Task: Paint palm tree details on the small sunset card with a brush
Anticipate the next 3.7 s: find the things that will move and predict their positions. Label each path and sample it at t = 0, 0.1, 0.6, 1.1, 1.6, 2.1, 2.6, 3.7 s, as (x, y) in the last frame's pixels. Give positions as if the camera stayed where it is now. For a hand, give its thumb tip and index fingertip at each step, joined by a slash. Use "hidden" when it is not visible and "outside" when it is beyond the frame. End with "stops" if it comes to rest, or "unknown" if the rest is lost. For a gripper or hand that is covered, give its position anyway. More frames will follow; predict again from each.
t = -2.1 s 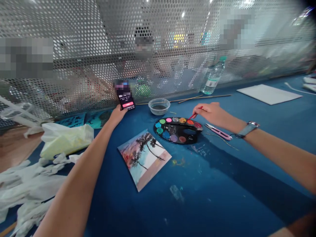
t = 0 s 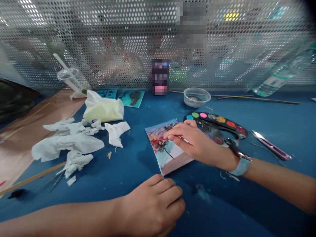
red paintbrush: (167, 138) (165, 136) (169, 129) (168, 131) (169, 137) (174, 129) (226, 120) (210, 128)
white tissue sheet: (116, 132) (116, 132) (116, 132) (116, 132) (116, 132) (116, 132) (121, 132) (147, 137)
left hand: (180, 217)/(183, 203) (180, 217)/(183, 203) (180, 218)/(182, 204) (180, 219)/(182, 204) (180, 217)/(182, 202) (180, 218)/(182, 203) (122, 131)/(122, 124) (138, 137)/(148, 141)
right hand: (168, 136)/(163, 140) (169, 136)/(164, 140) (171, 128)/(166, 134) (170, 130)/(165, 136) (172, 131)/(167, 137) (178, 126)/(171, 129) (234, 113)/(221, 120) (217, 122)/(208, 128)

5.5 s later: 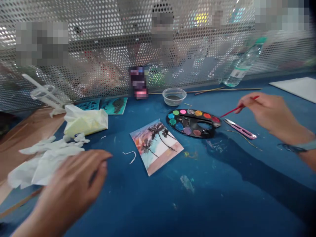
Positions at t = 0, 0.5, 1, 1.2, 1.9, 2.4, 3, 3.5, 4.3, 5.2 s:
red paintbrush: (238, 108) (150, 137) (150, 139) (149, 141) (147, 136) (145, 142) (148, 143) (146, 152) (149, 148) (149, 142)
right hand: (238, 100)/(233, 107) (152, 137)/(150, 141) (154, 139)/(151, 143) (153, 140)/(150, 145) (150, 135)/(148, 141) (147, 137)/(145, 143) (153, 140)/(149, 145) (153, 147)/(149, 152) (152, 144)/(150, 150) (152, 140)/(150, 146)

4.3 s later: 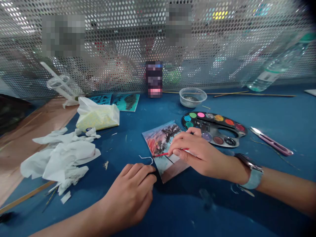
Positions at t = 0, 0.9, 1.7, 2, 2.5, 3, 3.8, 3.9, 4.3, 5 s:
red paintbrush: (168, 153) (169, 147) (170, 152) (172, 134) (172, 136) (177, 134) (176, 133) (177, 133) (178, 135) (277, 113)
left hand: (151, 185)/(157, 184) (151, 186)/(157, 184) (151, 186)/(157, 184) (151, 186)/(156, 184) (151, 185)/(156, 185) (151, 184)/(158, 184) (151, 185)/(158, 184) (151, 186)/(158, 185) (150, 186)/(158, 185) (144, 137)/(143, 128)
right hand: (173, 149)/(170, 155) (173, 144)/(169, 151) (175, 143)/(172, 151) (178, 129)/(174, 134) (177, 132)/(173, 138) (180, 128)/(177, 135) (180, 128)/(177, 136) (181, 128)/(178, 136) (182, 130)/(179, 138) (285, 101)/(274, 113)

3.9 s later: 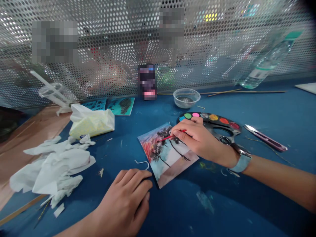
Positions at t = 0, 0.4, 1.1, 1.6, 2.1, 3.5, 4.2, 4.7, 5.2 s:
red paintbrush: (171, 136) (172, 138) (266, 111) (256, 112) (229, 109) (186, 137) (237, 106) (239, 104) (173, 158)
small sunset palm painting card: (165, 153) (165, 153) (165, 153) (180, 158) stops
left hand: (147, 193)/(154, 191) (146, 193)/(154, 191) (139, 142)/(138, 132) (159, 131)/(160, 131) (105, 114)/(102, 110) (146, 169)/(149, 173) (146, 168)/(149, 172) (146, 169)/(149, 172) (145, 170)/(148, 174)
right hand: (174, 130)/(172, 139) (175, 133)/(174, 141) (273, 99)/(264, 112) (262, 102)/(255, 112) (236, 101)/(233, 110) (194, 131)/(189, 138) (238, 98)/(233, 108) (237, 96)/(233, 108) (188, 165)/(182, 171)

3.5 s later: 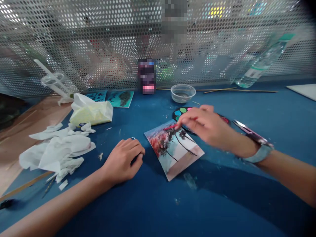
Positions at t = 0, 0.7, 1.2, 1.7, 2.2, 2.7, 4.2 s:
red paintbrush: (177, 126) (226, 102) (226, 99) (165, 144) (166, 155) (232, 116) (176, 133)
left hand: (141, 153)/(143, 157) (141, 152)/(143, 156) (141, 153)/(143, 156) (140, 154)/(142, 158) (140, 154)/(142, 158) (140, 152)/(142, 156) (145, 91)/(145, 77)
right hand: (183, 120)/(179, 127) (227, 94)/(223, 103) (224, 91)/(221, 102) (176, 149)/(171, 154) (178, 156)/(173, 161) (239, 112)/(230, 116) (184, 133)/(179, 137)

